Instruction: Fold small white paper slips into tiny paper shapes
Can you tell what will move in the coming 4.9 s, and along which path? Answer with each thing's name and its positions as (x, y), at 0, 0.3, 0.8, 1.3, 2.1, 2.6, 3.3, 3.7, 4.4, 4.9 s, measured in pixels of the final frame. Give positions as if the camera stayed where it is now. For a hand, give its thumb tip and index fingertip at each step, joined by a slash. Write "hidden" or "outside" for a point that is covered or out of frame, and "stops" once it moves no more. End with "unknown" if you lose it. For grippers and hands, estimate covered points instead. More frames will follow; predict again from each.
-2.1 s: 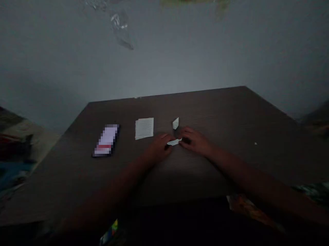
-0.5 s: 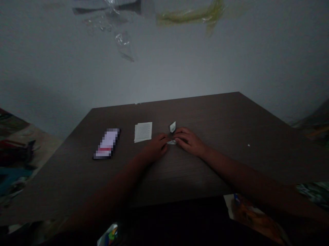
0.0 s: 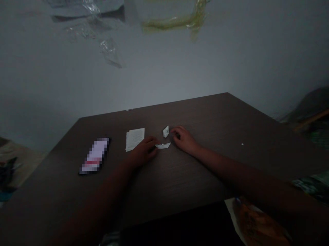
tiny folded white paper boat: (163, 146) (163, 145) (163, 145) (162, 146) (163, 146) (164, 145) (164, 147) (163, 141) (156, 139) (157, 140)
tiny folded white paper boat: (166, 132) (166, 132) (166, 132) (166, 132) (166, 133) (165, 131) hidden hidden (162, 146) (164, 144)
left hand: (156, 149)/(160, 146) (155, 147)/(157, 145) (157, 149)/(159, 145) (158, 150)/(161, 146) (156, 147)/(160, 143) (155, 146)/(159, 143) (159, 152)/(165, 147) (162, 146)/(163, 143) (153, 144)/(153, 140) (153, 144)/(153, 140)
right hand: (173, 136)/(168, 134) (173, 138)/(168, 135) (170, 137)/(167, 138) (165, 145)/(162, 141) (169, 142)/(164, 141) (170, 139)/(166, 141) (169, 149)/(167, 147) (164, 148)/(166, 145) (170, 146)/(166, 140) (170, 145)/(169, 147)

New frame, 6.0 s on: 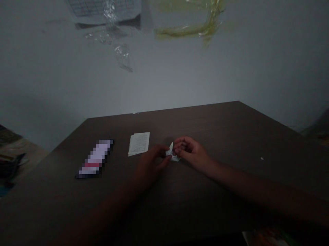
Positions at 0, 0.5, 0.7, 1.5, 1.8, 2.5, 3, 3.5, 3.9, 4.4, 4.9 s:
tiny folded white paper boat: (170, 151) (171, 149) (171, 149) (171, 150) (174, 154) (181, 174) (180, 171) (174, 157) (173, 152) stops
left hand: (169, 157)/(169, 152) (171, 158)/(170, 152) (171, 159)/(171, 153) (169, 159)/(170, 151) (169, 160)/(173, 153) (168, 173)/(174, 173) (173, 176)/(178, 171) (171, 164)/(170, 163) (171, 159)/(167, 160) (174, 161)/(171, 159) (170, 158)/(170, 159)
right hand: (172, 150)/(174, 146) (169, 155)/(173, 153) (168, 156)/(174, 154) (170, 156)/(173, 154) (172, 153)/(175, 152) (175, 166)/(180, 167) (178, 169)/(180, 174) (172, 155)/(177, 155) (169, 159)/(178, 158) (170, 155)/(178, 158) (171, 155)/(176, 158)

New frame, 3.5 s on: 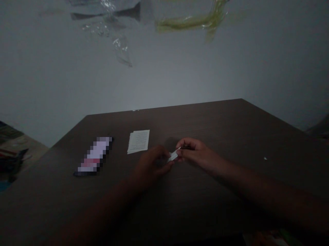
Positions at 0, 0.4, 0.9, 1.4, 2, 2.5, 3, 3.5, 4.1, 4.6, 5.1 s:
tiny folded white paper boat: (174, 156) (173, 151) (175, 150) (175, 150) (176, 152) (176, 152) (175, 155) (175, 153) (160, 137) (170, 149) (172, 153)
left hand: (171, 163)/(170, 162) (171, 158)/(167, 159) (174, 160)/(171, 158) (170, 157)/(170, 158) (170, 161)/(173, 158) (171, 161)/(173, 159) (170, 161)/(170, 161) (170, 159)/(169, 159) (161, 143)/(156, 145) (164, 156)/(164, 154) (166, 158)/(168, 157)
right hand: (172, 154)/(177, 154) (169, 158)/(178, 157) (170, 154)/(178, 157) (171, 154)/(176, 157) (173, 157)/(176, 156) (173, 158)/(174, 158) (172, 161)/(178, 166) (173, 160)/(177, 164) (178, 162)/(176, 160) (174, 164)/(172, 163) (173, 161)/(174, 159)

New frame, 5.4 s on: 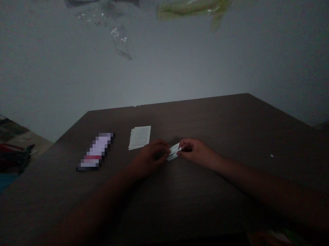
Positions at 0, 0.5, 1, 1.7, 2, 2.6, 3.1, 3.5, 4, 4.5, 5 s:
tiny folded white paper boat: (174, 149) (175, 150) (173, 154) (173, 151) (173, 152) (173, 152) (174, 153) (173, 152) (173, 151) (174, 151) (176, 161)
left hand: (166, 154)/(170, 155) (166, 156)/(172, 154) (169, 160)/(174, 157) (165, 158)/(168, 156) (165, 158)/(168, 158) (165, 156)/(169, 159) (167, 159)/(171, 160) (169, 158)/(174, 159) (169, 156)/(172, 158) (167, 157)/(172, 156) (170, 162)/(178, 161)
right hand: (175, 154)/(177, 152) (178, 155)/(177, 152) (177, 158)/(176, 156) (180, 157)/(177, 155) (180, 157)/(178, 156) (179, 154)/(176, 157) (178, 158)/(177, 159) (176, 158)/(172, 159) (177, 156)/(174, 157) (179, 156)/(174, 155) (177, 157)/(177, 162)

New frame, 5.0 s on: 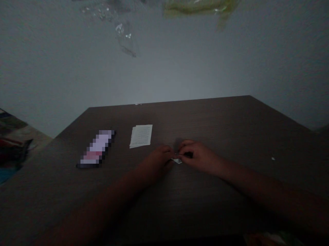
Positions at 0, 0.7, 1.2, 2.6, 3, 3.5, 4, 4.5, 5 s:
tiny folded white paper boat: (177, 161) (179, 163) (179, 163) hidden hidden hidden (179, 160) (176, 151) (175, 135)
tiny folded white paper boat: hidden hidden hidden hidden hidden hidden hidden (176, 154) (175, 138)
left hand: (171, 161)/(179, 161) (174, 166)/(180, 166) (178, 168)/(181, 166) (176, 160)/(178, 161) (177, 160)/(179, 161) (176, 160)/(179, 161) (178, 165)/(179, 162) (169, 157)/(172, 154) (153, 140)/(152, 130)
right hand: (178, 157)/(179, 162) (183, 163)/(183, 167) (184, 161)/(185, 169) (182, 156)/(180, 161) (183, 157)/(181, 162) (183, 157)/(181, 162) (181, 157)/(180, 161) (183, 156)/(176, 152) (180, 142)/(177, 142)

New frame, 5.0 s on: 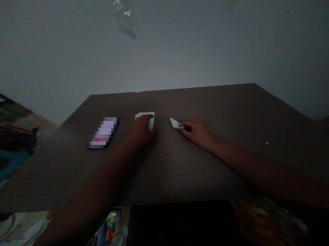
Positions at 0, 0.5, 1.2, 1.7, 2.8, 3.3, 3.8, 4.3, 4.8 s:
tiny folded white paper boat: (175, 123) (176, 116) stops
tiny folded white paper boat: (175, 125) (176, 118) stops
stack of white paper slips: (145, 120) (147, 121) (146, 118) (145, 118) (157, 121) (156, 125) stops
left hand: (154, 127)/(153, 118) (151, 127)/(148, 127) (148, 124)/(148, 127) (153, 129)/(149, 123) (153, 127)/(155, 130) (154, 128)/(155, 131) (155, 130)/(154, 132) (155, 126)/(152, 129) (153, 122)/(150, 127)
right hand: (180, 130)/(177, 130) (178, 128)/(174, 125) (178, 130)/(173, 123) (171, 142)/(166, 138) (168, 146)/(160, 132) (168, 145)/(159, 131) (168, 145)/(160, 132) (165, 148)/(158, 132) (166, 147)/(160, 130)

